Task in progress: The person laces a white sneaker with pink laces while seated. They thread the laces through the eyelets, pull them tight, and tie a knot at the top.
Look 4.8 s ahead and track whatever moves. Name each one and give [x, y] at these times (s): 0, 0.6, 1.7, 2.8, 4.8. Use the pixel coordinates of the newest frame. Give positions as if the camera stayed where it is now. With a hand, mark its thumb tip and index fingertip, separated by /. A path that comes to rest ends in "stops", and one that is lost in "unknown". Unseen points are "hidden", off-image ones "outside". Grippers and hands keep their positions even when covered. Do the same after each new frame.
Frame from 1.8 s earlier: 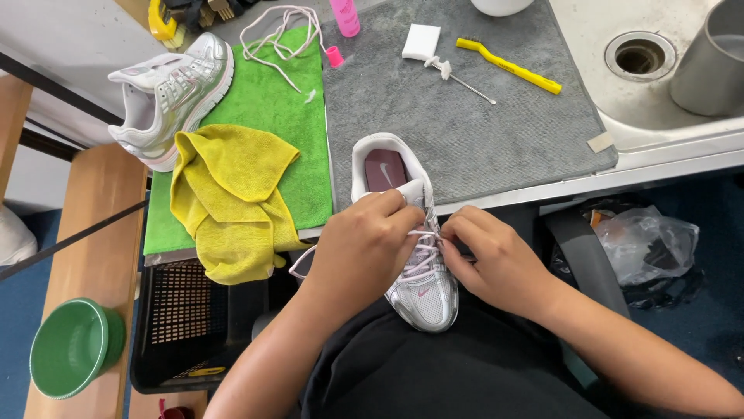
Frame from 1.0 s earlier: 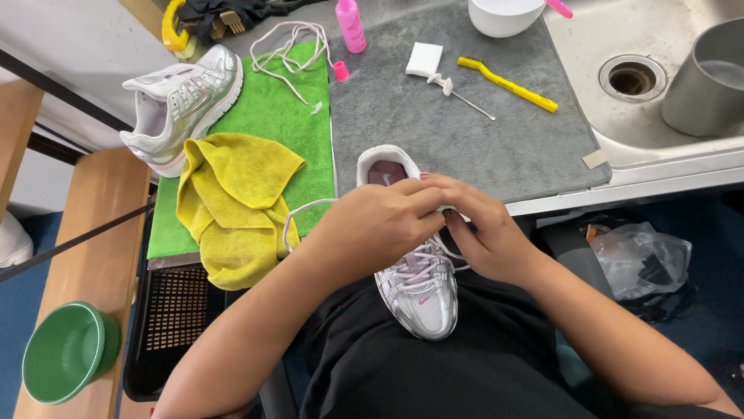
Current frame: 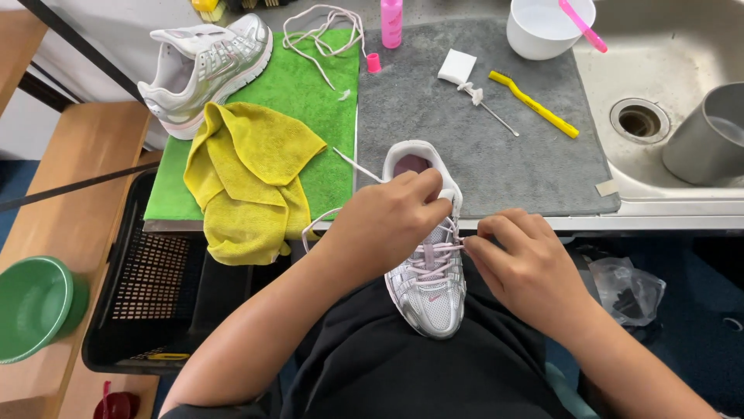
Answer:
white and silver sneaker: [425, 242] [423, 243] [419, 238] [428, 239] [397, 238]
pale pink shoelace: [432, 251] [425, 250] [421, 247] [437, 248] [301, 338]
left hand: [432, 206]/[429, 215] [408, 169]/[411, 174] [389, 132]/[382, 139] [433, 237]/[421, 214] [72, 341]/[70, 293]
right hand: [475, 249]/[474, 248] [459, 251]/[460, 249] [450, 249]/[442, 251] [622, 189]/[606, 172] [405, 295]/[406, 292]

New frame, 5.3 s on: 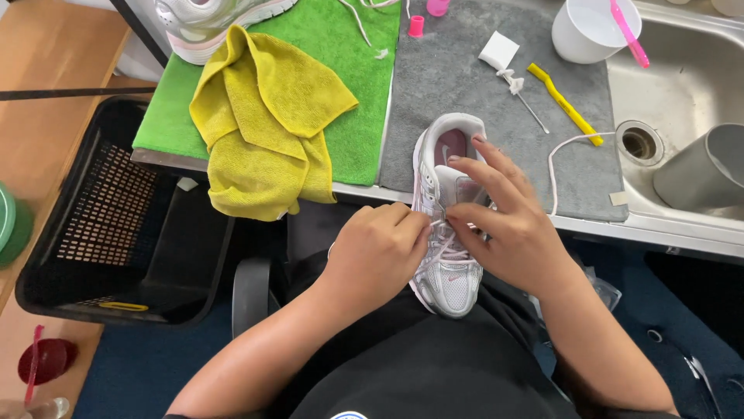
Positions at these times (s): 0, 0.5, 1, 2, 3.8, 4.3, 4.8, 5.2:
pale pink shoelace: [445, 244] [446, 240] [448, 239] [443, 247] [442, 251] [452, 240] [463, 228] [454, 225]
left hand: [427, 229]/[419, 233] [422, 226]/[415, 238] [426, 225]/[418, 235] [449, 226]/[424, 207] [432, 219]/[449, 180] [456, 244]/[442, 211] [426, 216]/[423, 238] [408, 207]/[410, 228]
right hand: [453, 210]/[452, 216] [457, 212]/[444, 213] [450, 210]/[442, 216] [449, 210]/[445, 209] [454, 198]/[444, 202] unknown

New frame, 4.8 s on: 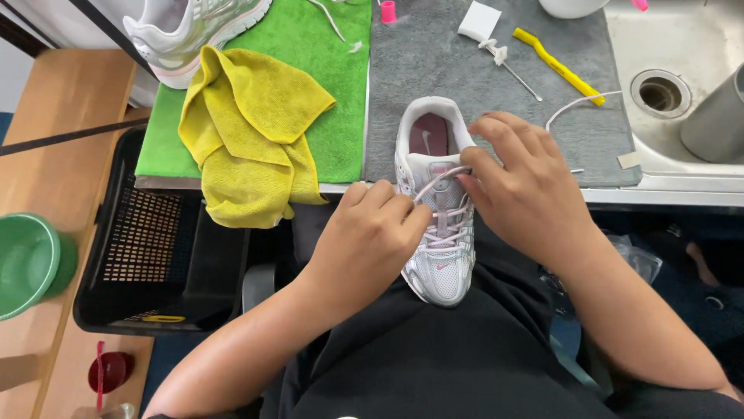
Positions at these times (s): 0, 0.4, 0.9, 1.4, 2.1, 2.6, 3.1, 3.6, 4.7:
pale pink shoelace: [444, 219] [435, 216] [439, 209] [442, 215] [444, 215] [442, 215] [452, 218] [449, 222] [386, 191]
left hand: [405, 211]/[403, 233] [387, 203]/[390, 225] [410, 208]/[403, 212] [414, 215]/[408, 211] [415, 206]/[414, 211] [403, 202]/[424, 195] [454, 172]/[463, 150] [442, 198]/[439, 193] [26, 113]/[77, 121]
right hand: [460, 171]/[469, 158] [474, 165]/[485, 171] [483, 135]/[497, 148] [512, 109]/[520, 116] [577, 116]/[597, 133] [590, 137]/[607, 159] [503, 186]/[498, 173] [492, 202]/[500, 199] [432, 206]/[435, 213]

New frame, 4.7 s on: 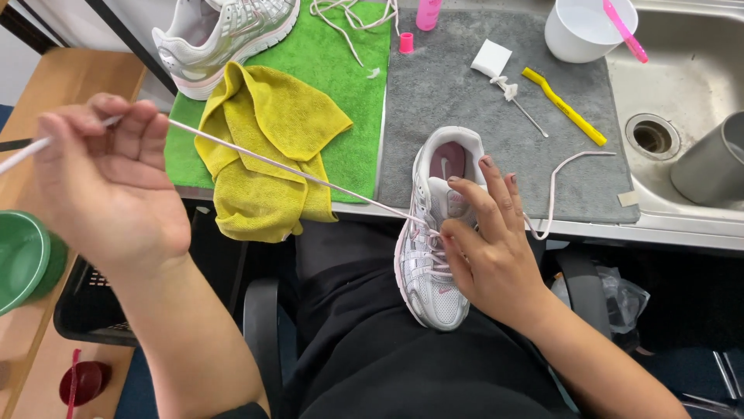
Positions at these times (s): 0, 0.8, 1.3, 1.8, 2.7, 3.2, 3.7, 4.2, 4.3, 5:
white and silver sneaker: [439, 227] [439, 227] [437, 229] [446, 227] [473, 225] [468, 227] [465, 225] [466, 224] [466, 225] [460, 231]
pale pink shoelace: [407, 216] [434, 242] [432, 241] [448, 244] [502, 217] [486, 227] [491, 228] [489, 230] [489, 231] [464, 245]
left hand: [66, 121]/[112, 131] [422, 220]/[414, 222] [416, 205]/[403, 222] [435, 202]/[428, 172] [487, 233]/[471, 239] [477, 246]/[463, 251] [477, 233]/[461, 242] [481, 241]/[466, 239] [476, 240]/[464, 236] [458, 207]/[470, 188]
right hand: [446, 232]/[448, 240] [446, 234]/[443, 241] [450, 223]/[448, 225] [525, 228]/[530, 245] [527, 220]/[521, 200] [505, 231]/[498, 227] [507, 219]/[510, 236] [517, 208]/[520, 227] [535, 198]/[534, 221] [492, 229]/[503, 209]

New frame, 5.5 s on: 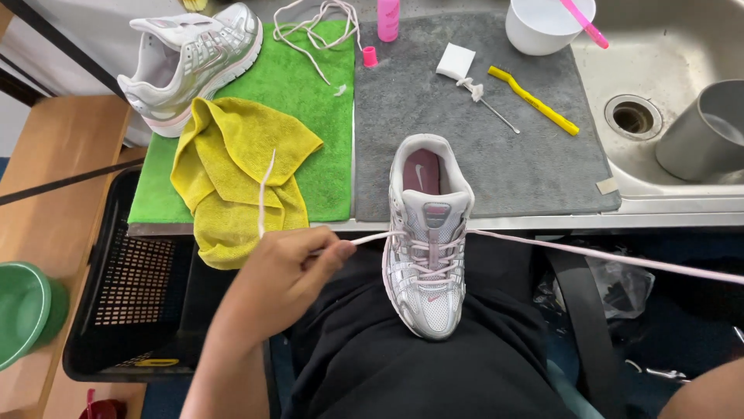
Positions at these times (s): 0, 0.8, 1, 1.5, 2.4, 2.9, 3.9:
pale pink shoelace: [431, 250] [434, 255] [433, 254] [432, 258] [438, 255] [431, 258] [418, 240]
left hand: [347, 249]/[324, 275] [316, 218]/[279, 242] [393, 236]/[374, 230] [416, 241]/[414, 234] [423, 244]/[413, 244] [412, 236]/[405, 236] [325, 202]/[309, 191]
right hand: [674, 271]/[669, 285] [490, 251]/[482, 239] [472, 240]/[462, 238] [453, 238]/[442, 235] [454, 236]/[452, 239] [452, 244]/[451, 243] [453, 249]/[460, 235]

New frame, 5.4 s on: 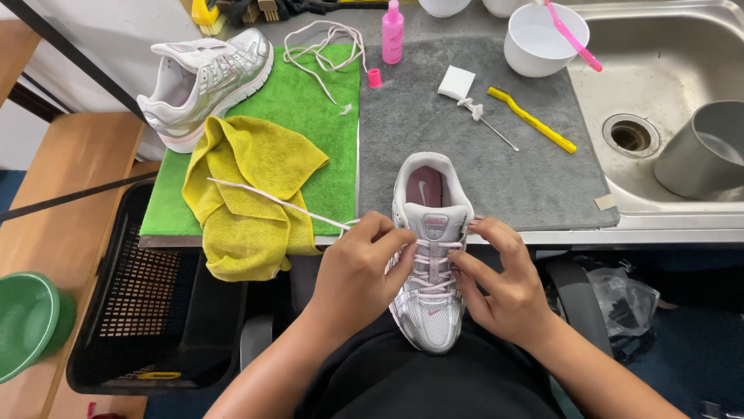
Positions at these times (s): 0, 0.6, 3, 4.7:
left hand: [412, 243]/[412, 243] [425, 248]/[426, 246] [398, 257]/[393, 238] [311, 236]/[309, 248]
right hand: [458, 262]/[451, 255] [458, 261]/[451, 246] [595, 239]/[599, 210] [632, 208]/[633, 209]

